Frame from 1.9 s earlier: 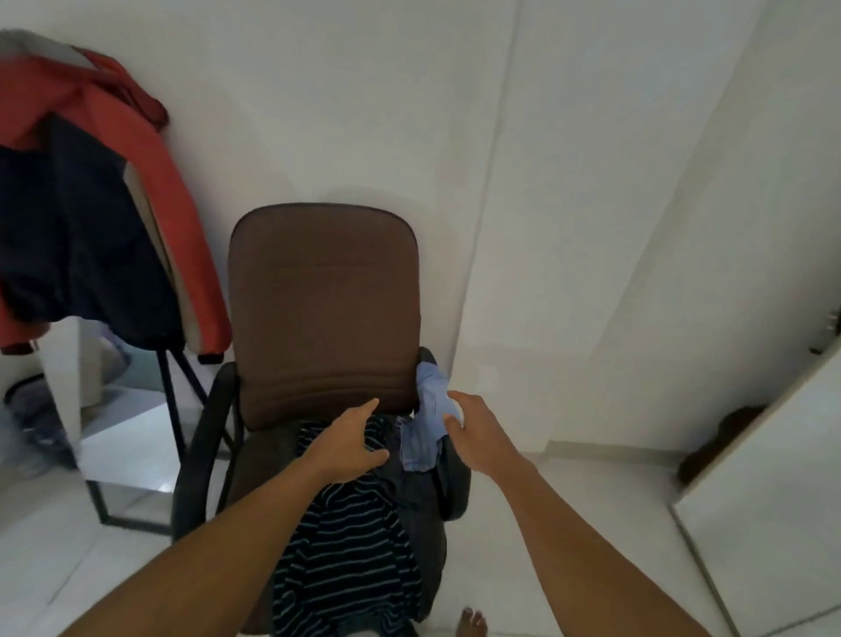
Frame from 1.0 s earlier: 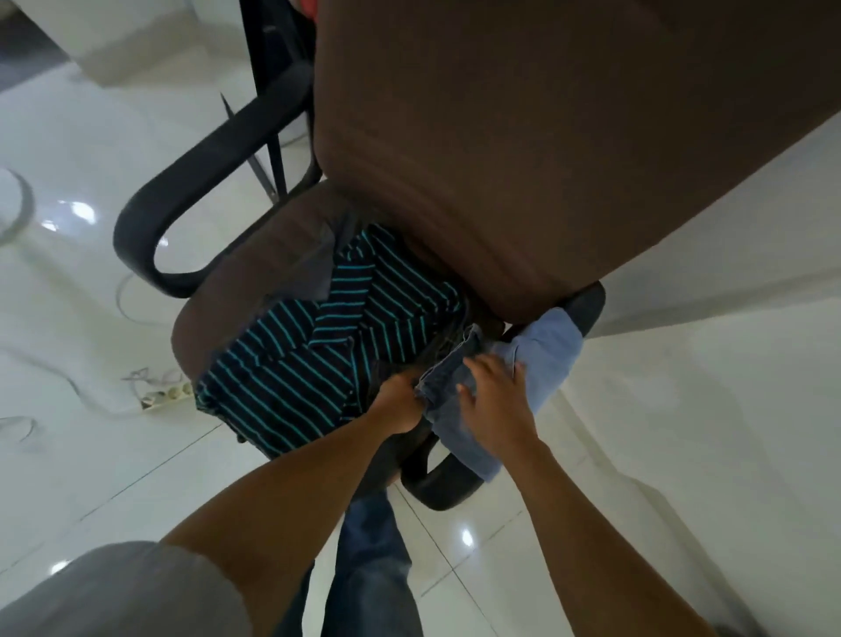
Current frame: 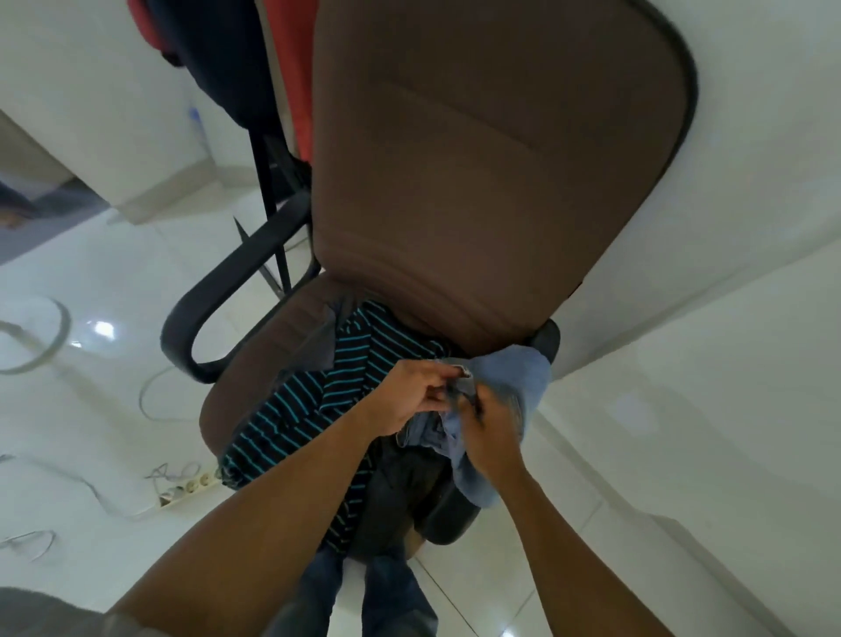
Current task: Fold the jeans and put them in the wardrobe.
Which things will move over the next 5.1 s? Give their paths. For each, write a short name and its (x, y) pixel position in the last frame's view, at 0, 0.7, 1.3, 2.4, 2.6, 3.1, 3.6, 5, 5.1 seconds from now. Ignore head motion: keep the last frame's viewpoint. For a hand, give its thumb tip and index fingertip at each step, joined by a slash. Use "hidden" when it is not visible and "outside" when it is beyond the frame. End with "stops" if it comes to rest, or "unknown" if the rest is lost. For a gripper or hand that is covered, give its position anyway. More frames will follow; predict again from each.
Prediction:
light blue jeans: (493, 401) (551, 483) hidden hidden hidden hidden hidden hidden hidden
left hand: (440, 383)/(461, 380) (435, 387)/(509, 343) unknown
right hand: (458, 396)/(455, 393) outside unknown

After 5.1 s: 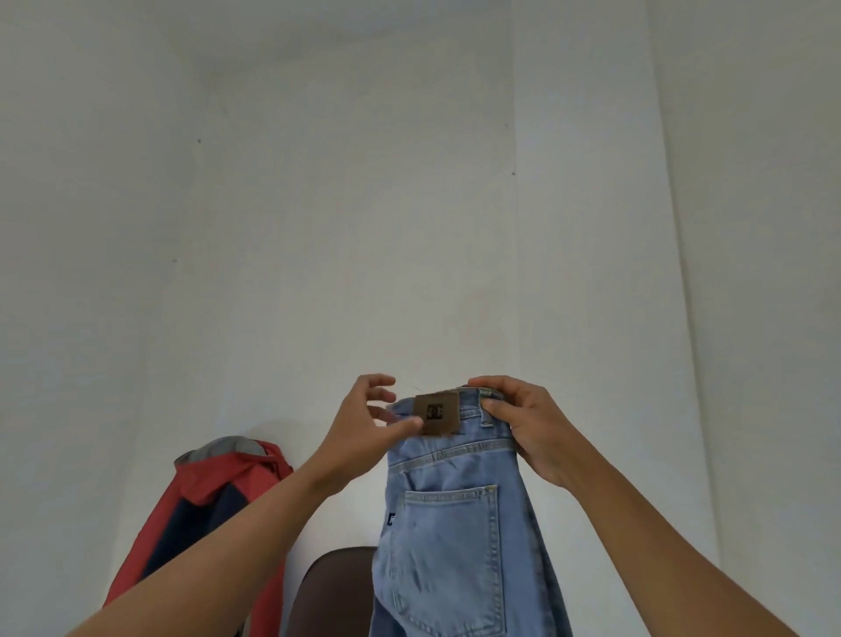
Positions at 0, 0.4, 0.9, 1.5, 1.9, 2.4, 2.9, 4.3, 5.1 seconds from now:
light blue jeans: (463, 532) (472, 544) (452, 574) (396, 571) (416, 556) (427, 538) (412, 552) (414, 591) (396, 620)
left hand: (421, 420)/(398, 379) (434, 485)/(427, 419) (444, 493)/(441, 429) (380, 421)/(354, 376) (335, 441)/(363, 485) (351, 477)/(386, 484) (366, 457)/(311, 392) (368, 480)/(361, 424) (355, 449)/(345, 416)
right hand: (485, 401)/(468, 388) (510, 412)/(507, 397) (506, 511)/(520, 473) (451, 591)/(488, 505) (468, 461)/(464, 432) (472, 431)/(484, 397) (487, 442)/(483, 411) (466, 480)/(479, 439) (449, 502)/(463, 431)

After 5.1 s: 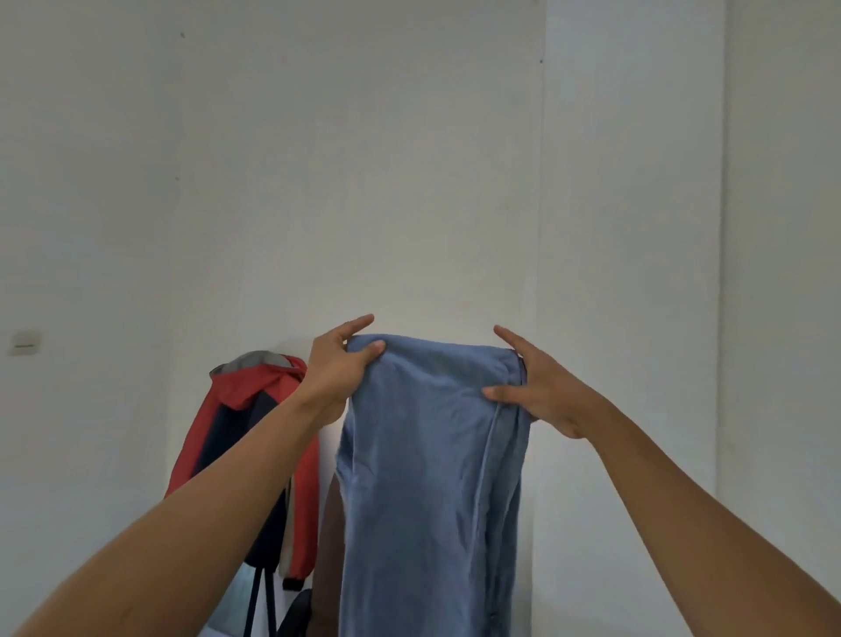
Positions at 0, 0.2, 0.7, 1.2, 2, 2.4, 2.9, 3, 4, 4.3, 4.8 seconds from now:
light blue jeans: (431, 483) (427, 487) (435, 457) (436, 418) (420, 408) (408, 411) (436, 445) (441, 448) (453, 480) (446, 483) (445, 487)
left hand: (386, 345)/(374, 315) (398, 359)/(376, 313) (377, 365)/(382, 349) (382, 343)/(381, 342) (392, 279)/(361, 252) (364, 281)/(331, 266) (353, 365)/(402, 408) (366, 389)/(413, 426) (418, 406)/(383, 369) (414, 416)/(377, 367) (419, 401)/(397, 350)
right hand: (478, 389)/(490, 328) (489, 363)/(500, 334) (499, 352)/(497, 350) (507, 338)/(504, 350) (462, 424)/(541, 348) (457, 420)/(481, 362) (472, 393)/(473, 360) (471, 391)/(471, 362) (505, 377)/(492, 372) (515, 390)/(517, 378) (509, 366)/(506, 409)

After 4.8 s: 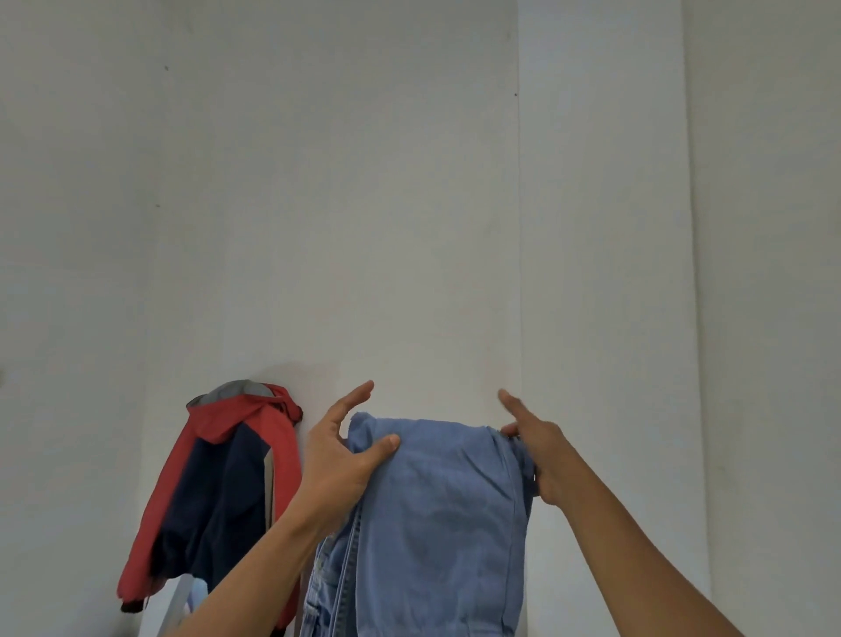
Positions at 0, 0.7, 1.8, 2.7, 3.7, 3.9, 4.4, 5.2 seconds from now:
light blue jeans: (427, 528) (425, 523) (426, 523) (417, 510) (413, 494) (417, 508) (441, 595) outside
left hand: (399, 435)/(375, 383) (382, 419)/(364, 384) (390, 434)/(390, 401) (368, 459)/(363, 396) (363, 433)/(351, 406) (348, 438)/(318, 438) (358, 538)/(411, 590) outside
right hand: (491, 395)/(490, 440) (471, 447)/(501, 391) (467, 457)/(480, 403) (459, 463)/(470, 410) (496, 429)/(468, 458) (485, 455)/(479, 476) (503, 543)/(505, 559) outside

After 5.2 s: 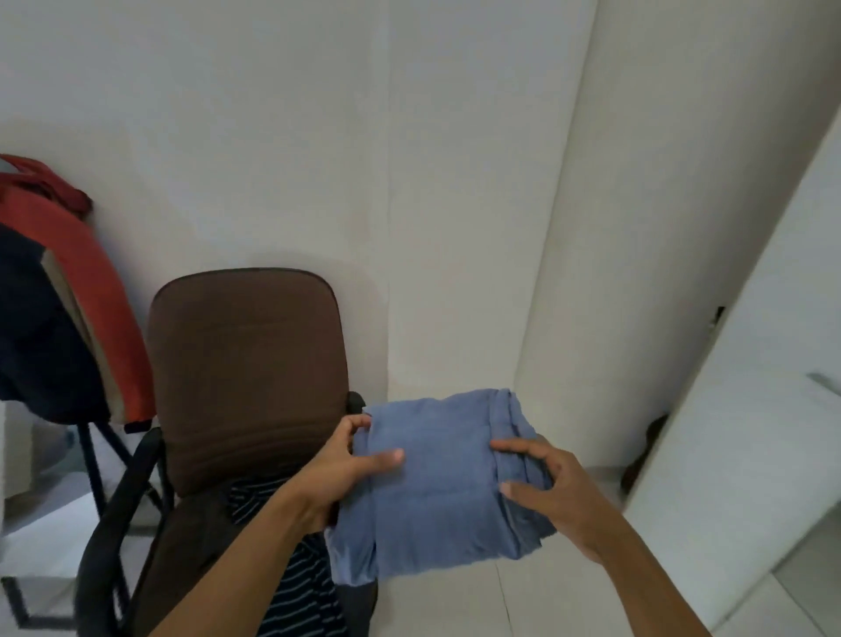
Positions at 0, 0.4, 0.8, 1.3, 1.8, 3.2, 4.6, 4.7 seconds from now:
light blue jeans: (440, 483) (692, 513) outside outside hidden hidden hidden hidden
left hand: (407, 452)/(387, 430) (644, 493)/(627, 429) outside outside unknown
right hand: (495, 491)/(489, 446) (770, 525)/(753, 480) outside unknown

